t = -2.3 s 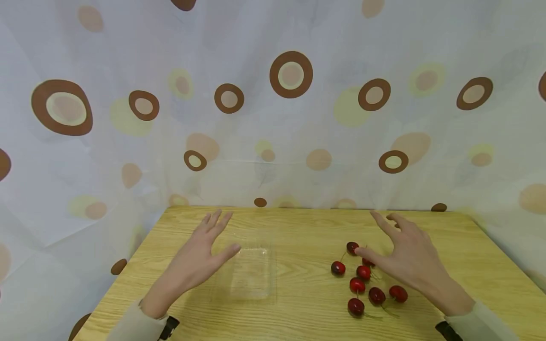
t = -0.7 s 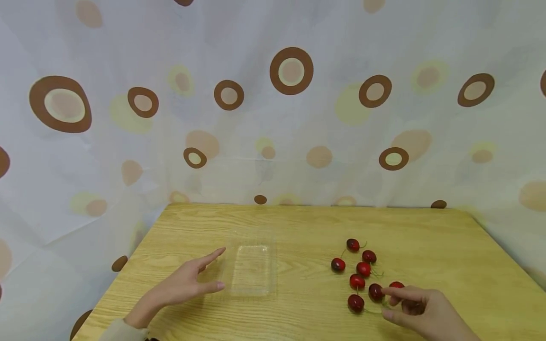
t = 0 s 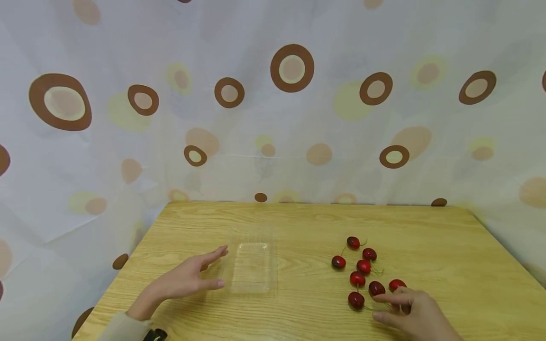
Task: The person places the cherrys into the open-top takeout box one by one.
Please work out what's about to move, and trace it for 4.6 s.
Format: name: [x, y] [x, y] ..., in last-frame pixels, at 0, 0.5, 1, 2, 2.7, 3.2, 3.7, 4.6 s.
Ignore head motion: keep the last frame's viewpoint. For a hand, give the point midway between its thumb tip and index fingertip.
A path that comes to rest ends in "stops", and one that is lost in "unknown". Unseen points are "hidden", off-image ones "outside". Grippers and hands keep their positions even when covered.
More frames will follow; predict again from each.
dark red cherry: [356, 300] [356, 300] [356, 300] [356, 300] [356, 300] [356, 300] [358, 297] [318, 255]
right hand: [375, 299] [373, 301] [374, 304] [370, 303] [370, 303] [372, 302] [373, 299] [334, 258]

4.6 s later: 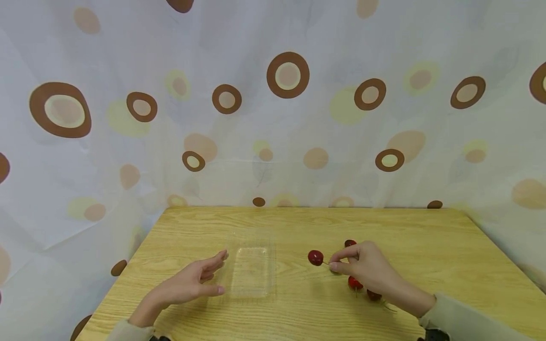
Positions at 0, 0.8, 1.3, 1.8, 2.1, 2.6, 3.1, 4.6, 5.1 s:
dark red cherry: [316, 258] [259, 245] [245, 246] [240, 249] [239, 251] [239, 252] [241, 264] stops
right hand: [332, 260] [278, 248] [264, 249] [259, 251] [259, 253] [258, 254] [261, 247] [387, 260] [383, 264]

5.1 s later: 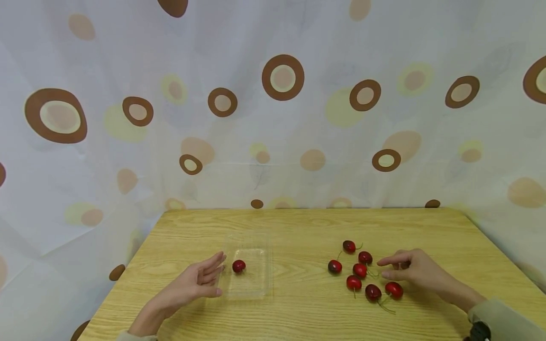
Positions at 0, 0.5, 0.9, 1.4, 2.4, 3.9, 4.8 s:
bright red cherry: [360, 271] [360, 271] [360, 271] [360, 268] [355, 267] [278, 247] [245, 248]
right hand: [382, 264] [376, 267] [375, 268] [375, 270] [372, 261] [297, 242] [263, 243]

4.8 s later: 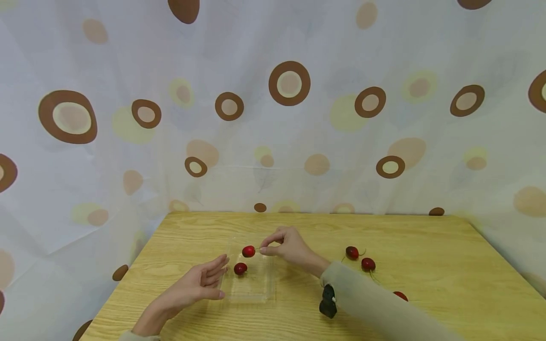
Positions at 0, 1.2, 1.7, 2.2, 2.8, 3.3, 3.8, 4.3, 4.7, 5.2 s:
bright red cherry: [248, 251] [254, 254] [259, 256] stops
right hand: [267, 246] [264, 244] [292, 234] [340, 232] [374, 250] [381, 265] [379, 268] [377, 272] stops

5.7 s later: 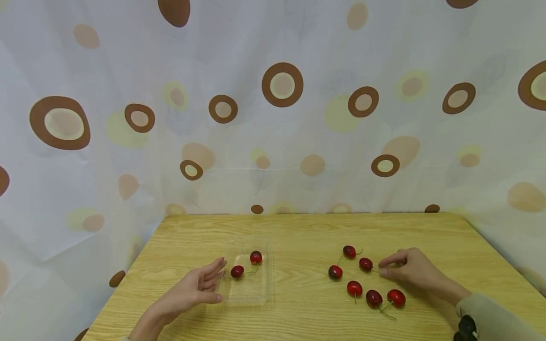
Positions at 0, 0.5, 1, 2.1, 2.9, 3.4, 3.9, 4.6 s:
dark red cherry: [365, 264] [365, 265] [366, 262] [342, 257] [288, 256] [260, 258] [242, 267] [236, 270]
right hand: [381, 265] [379, 266] [380, 264] [357, 253] [306, 250] [278, 251] [259, 260] [253, 261]

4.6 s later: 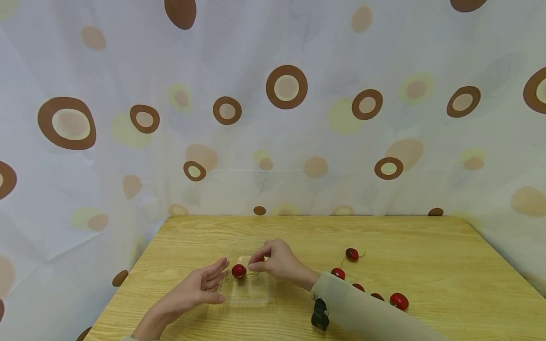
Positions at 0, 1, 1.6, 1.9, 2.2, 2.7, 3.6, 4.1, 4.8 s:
dark red cherry: [239, 271] [238, 285] stops
right hand: [256, 262] [290, 244] [334, 237] [353, 239] [363, 244] [366, 249] [363, 251] stops

